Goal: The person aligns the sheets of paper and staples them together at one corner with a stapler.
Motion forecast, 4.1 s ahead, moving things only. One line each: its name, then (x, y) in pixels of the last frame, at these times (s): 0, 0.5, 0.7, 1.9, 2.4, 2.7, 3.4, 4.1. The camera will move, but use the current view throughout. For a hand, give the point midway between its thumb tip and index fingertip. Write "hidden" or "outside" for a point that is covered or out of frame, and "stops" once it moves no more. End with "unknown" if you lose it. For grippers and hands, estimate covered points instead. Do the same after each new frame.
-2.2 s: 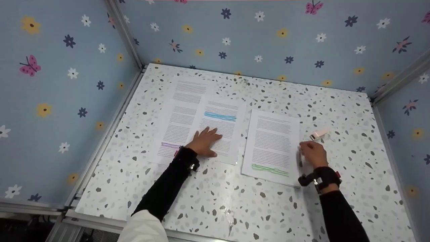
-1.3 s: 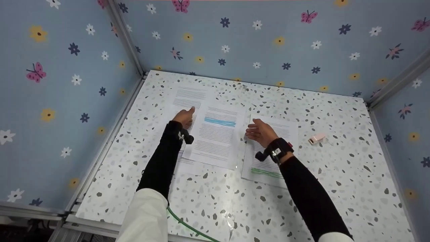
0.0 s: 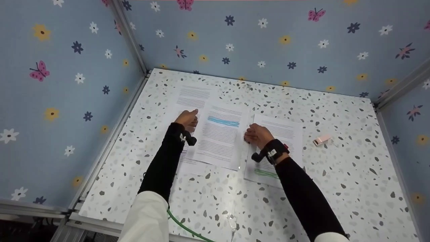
printed sheet with thick blue highlight: (220, 134) (222, 134) (222, 134) (236, 126) (264, 125) (270, 128) (286, 134) (288, 138)
left hand: (193, 113) (198, 115) (202, 117) (213, 114) (236, 110) (242, 113) (257, 119) (257, 124)
right hand: (244, 125) (242, 122) (239, 124) (253, 117) (280, 116) (287, 118) (303, 123) (305, 128)

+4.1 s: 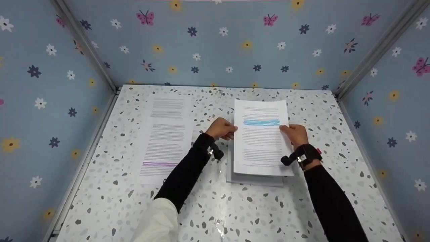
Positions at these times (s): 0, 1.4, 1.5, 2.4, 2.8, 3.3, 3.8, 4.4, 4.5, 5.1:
printed sheet with thick blue highlight: (262, 136) (255, 148) stops
left hand: (232, 127) (226, 139) (226, 139) (225, 141) (225, 140) (224, 140) (224, 141) (221, 131) stops
right hand: (276, 124) (272, 138) (272, 138) (271, 140) (270, 140) (270, 136) (270, 136) (276, 141) stops

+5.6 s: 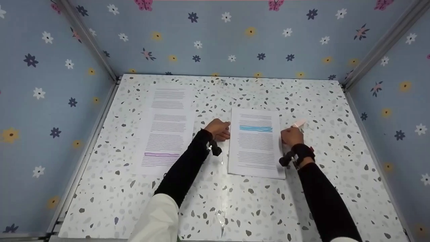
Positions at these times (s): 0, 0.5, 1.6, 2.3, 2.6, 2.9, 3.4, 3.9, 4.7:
printed sheet with purple highlight: (165, 141) (167, 141) (175, 138) (189, 137) (195, 136) stops
left hand: (224, 123) (186, 114) (183, 130) unknown
right hand: (279, 133) (282, 129) (282, 130) (281, 133) (277, 129) (274, 129) (269, 126) (232, 116) (222, 124)

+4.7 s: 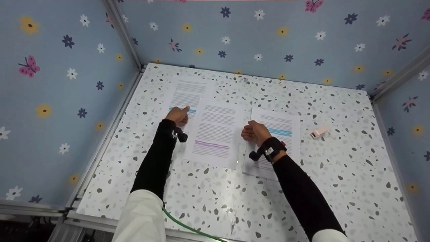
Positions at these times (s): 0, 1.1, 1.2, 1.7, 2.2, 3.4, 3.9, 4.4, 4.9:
printed sheet with purple highlight: (216, 131) (217, 132) (217, 132) (217, 132) (216, 133) (224, 121) (241, 119) (262, 121) (276, 126)
left hand: (184, 110) (189, 112) (189, 111) (194, 114) (196, 122) (202, 109) (217, 105) (236, 108) (249, 114)
right hand: (241, 122) (241, 122) (241, 121) (236, 120) (234, 125) (241, 113) (258, 111) (280, 111) (294, 118)

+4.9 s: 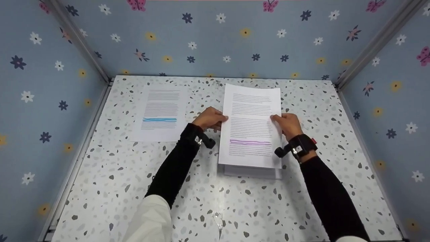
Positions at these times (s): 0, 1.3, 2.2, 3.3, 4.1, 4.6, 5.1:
printed sheet with purple highlight: (251, 125) (256, 134) (254, 140) stops
left hand: (224, 116) (227, 127) (225, 133) (222, 134) (222, 135) (218, 124) (220, 122)
right hand: (266, 115) (274, 125) (270, 130) (269, 133) (269, 129) (277, 133) (274, 135)

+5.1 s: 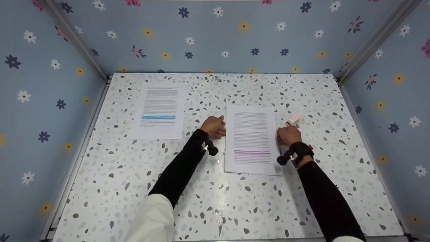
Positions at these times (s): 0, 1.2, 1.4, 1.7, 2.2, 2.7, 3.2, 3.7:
printed sheet with thin blue highlight: (160, 110) (160, 110) (160, 110) (160, 110) (160, 110) (159, 110) (160, 109) (170, 116)
left hand: (219, 118) (220, 118) (220, 118) (219, 119) (210, 110) (166, 99) (165, 106) (176, 112)
right hand: (273, 131) (274, 131) (274, 131) (274, 132) (275, 130) (281, 127) stops

